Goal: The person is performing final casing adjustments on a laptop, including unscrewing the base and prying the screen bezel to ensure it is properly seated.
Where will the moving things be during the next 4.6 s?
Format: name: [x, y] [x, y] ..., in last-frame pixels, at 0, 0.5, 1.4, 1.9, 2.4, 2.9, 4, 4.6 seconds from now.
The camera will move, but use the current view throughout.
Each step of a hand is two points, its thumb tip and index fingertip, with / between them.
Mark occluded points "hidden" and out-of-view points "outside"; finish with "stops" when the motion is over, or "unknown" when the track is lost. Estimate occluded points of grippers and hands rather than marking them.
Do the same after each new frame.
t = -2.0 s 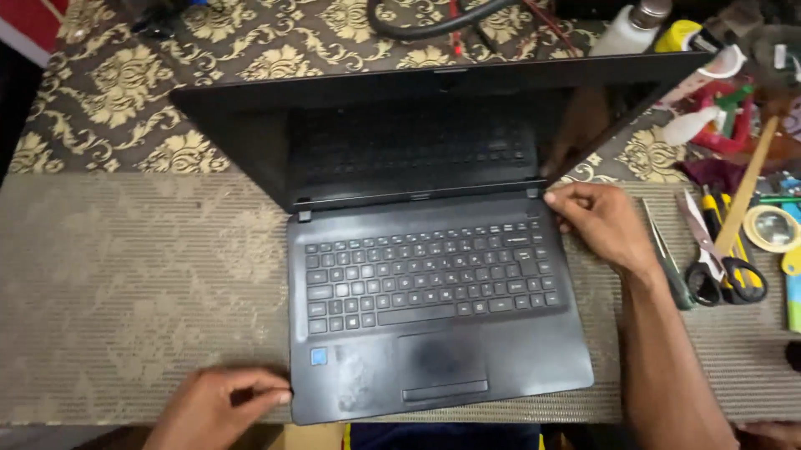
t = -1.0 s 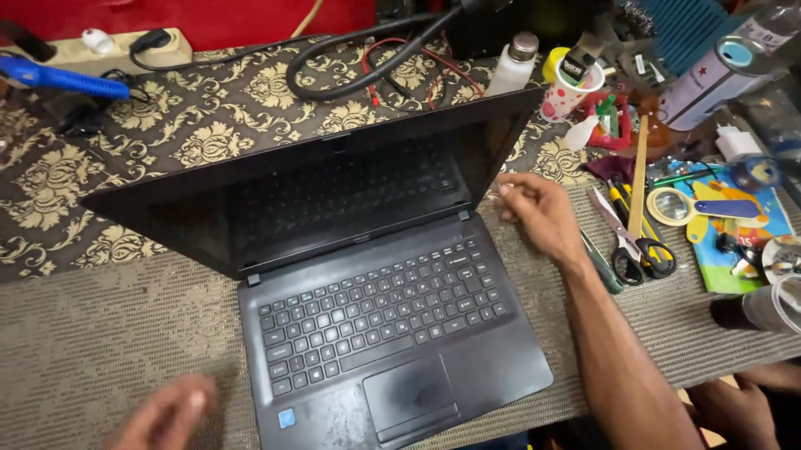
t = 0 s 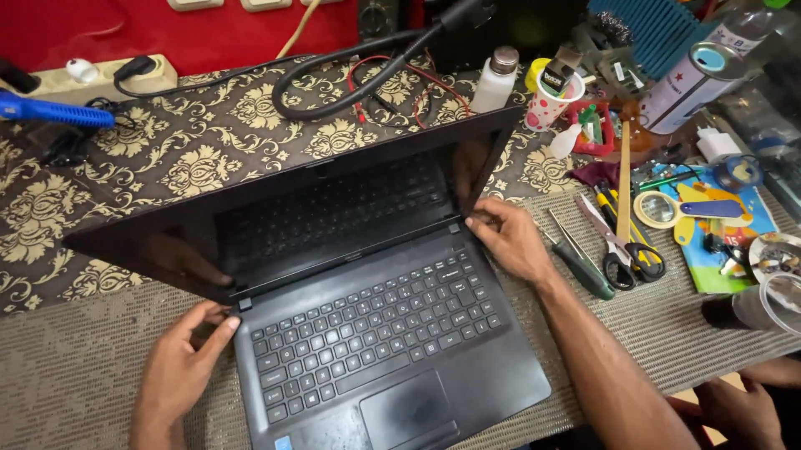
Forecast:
left hand: [234, 323]/[232, 312] [228, 316]/[228, 305] [226, 327]/[219, 302] [228, 324]/[218, 303] stops
right hand: [471, 223]/[469, 223] [469, 222]/[468, 223] [470, 223]/[469, 226] [470, 223]/[471, 229] [470, 223]/[471, 230] [487, 220]/[470, 222] [478, 234]/[472, 233] [478, 234]/[475, 234]

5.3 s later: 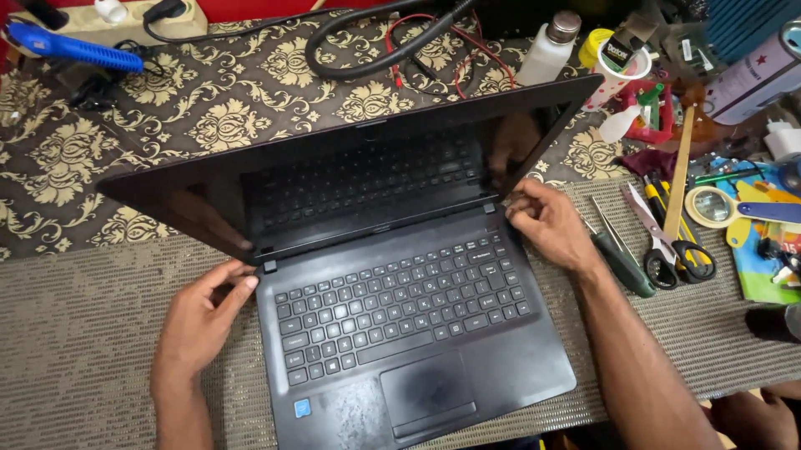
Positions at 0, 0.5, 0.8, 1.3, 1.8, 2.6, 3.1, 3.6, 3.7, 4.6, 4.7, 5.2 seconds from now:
right hand: [516, 215]/[512, 215] [519, 221]/[511, 202] [519, 219]/[510, 199] [516, 215]/[513, 215] stops

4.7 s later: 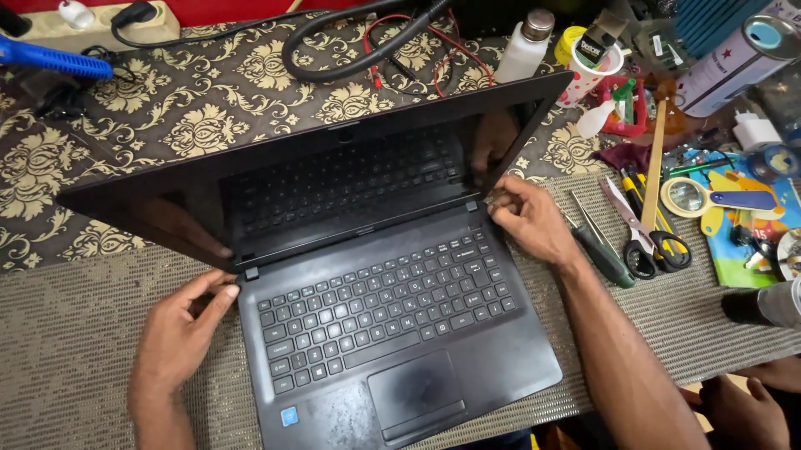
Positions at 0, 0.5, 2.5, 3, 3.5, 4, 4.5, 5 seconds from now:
black Acer laptop: [365, 257] [366, 257] [368, 257] [368, 263] [366, 256] [369, 266] [386, 309] [390, 317]
left hand: [233, 293]/[222, 271] [232, 291]/[224, 270] [231, 294]/[224, 270] [236, 287]/[217, 261] [234, 283]/[231, 255] [236, 284]/[239, 264] stops

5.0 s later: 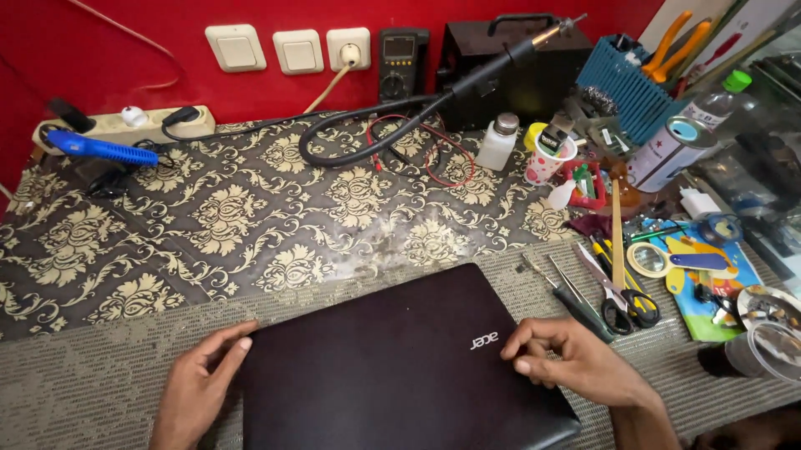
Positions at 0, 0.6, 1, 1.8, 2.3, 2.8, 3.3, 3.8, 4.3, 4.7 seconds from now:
black Acer laptop: [394, 369] [394, 378] [392, 375] [384, 317] [382, 313] [381, 312] [383, 312] [380, 311] [373, 307] [366, 262]
left hand: [247, 344]/[256, 323] [232, 364]/[230, 329] [265, 422]/[244, 390] [267, 322]/[247, 300] [268, 330]/[253, 303] [266, 357]/[250, 324] [303, 436]/[250, 366] [301, 435]/[247, 368] [286, 420]/[257, 385] [284, 420]/[254, 369]
right hand: [512, 366]/[505, 362] [516, 344]/[509, 327] [500, 356]/[507, 324] [484, 289]/[495, 261] [480, 285]/[489, 262] [399, 245]/[404, 242] [490, 282]/[484, 246] [428, 387]/[415, 339] [432, 351]/[415, 304] [386, 146]/[395, 112]

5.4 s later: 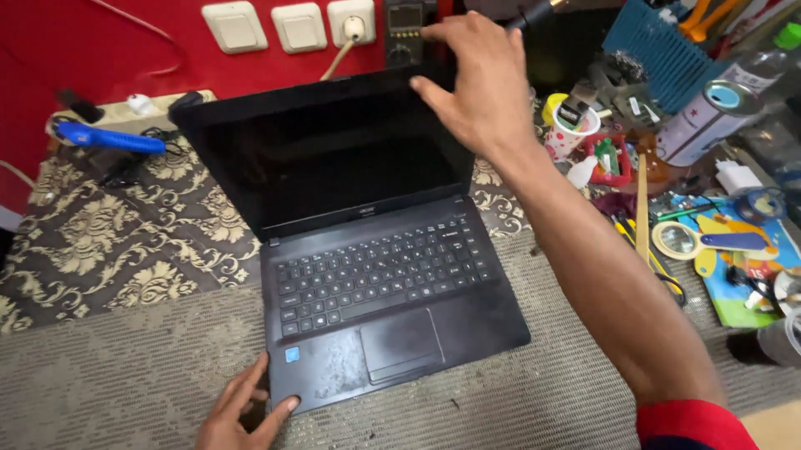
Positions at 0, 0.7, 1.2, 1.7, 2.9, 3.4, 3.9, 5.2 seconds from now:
left hand: [289, 399]/[260, 349] [271, 281]/[261, 265] [277, 296]/[263, 277] [251, 259]/[259, 266] [259, 256]/[260, 259] [334, 256]/[346, 238] [335, 261]/[347, 236] [272, 357]/[274, 337]
right hand: [411, 82]/[426, 31] [484, 241]/[488, 228] [485, 234]/[488, 220] [485, 233]/[489, 217] [485, 232]/[487, 209] [392, 248]/[375, 229] [411, 234]/[398, 224] [525, 272]/[519, 264]

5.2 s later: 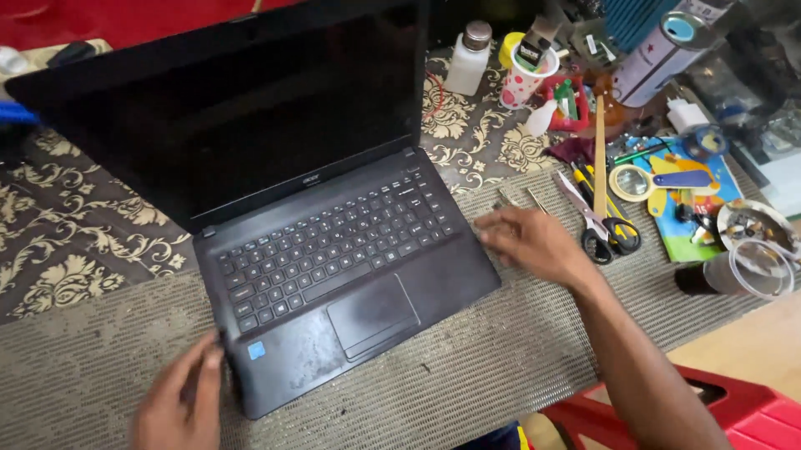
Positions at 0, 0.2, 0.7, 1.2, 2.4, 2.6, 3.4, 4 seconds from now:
black Acer laptop: [318, 206] [315, 204] [316, 199] [319, 203] [311, 204] [309, 197] [302, 200] [298, 206]
left hand: [215, 356]/[216, 333] [242, 387]/[222, 359] [228, 385]/[216, 355] [234, 381]/[223, 351] [356, 365]/[354, 339] [350, 351]/[354, 338] [329, 347]/[359, 345] [153, 284]/[175, 290]
right hand: [482, 234]/[476, 225] [484, 255]/[476, 241] [480, 249]/[473, 232] [479, 258]/[463, 253] [487, 259]/[475, 227] [487, 252]/[484, 228] [380, 337]/[385, 330] [384, 349]/[393, 341]

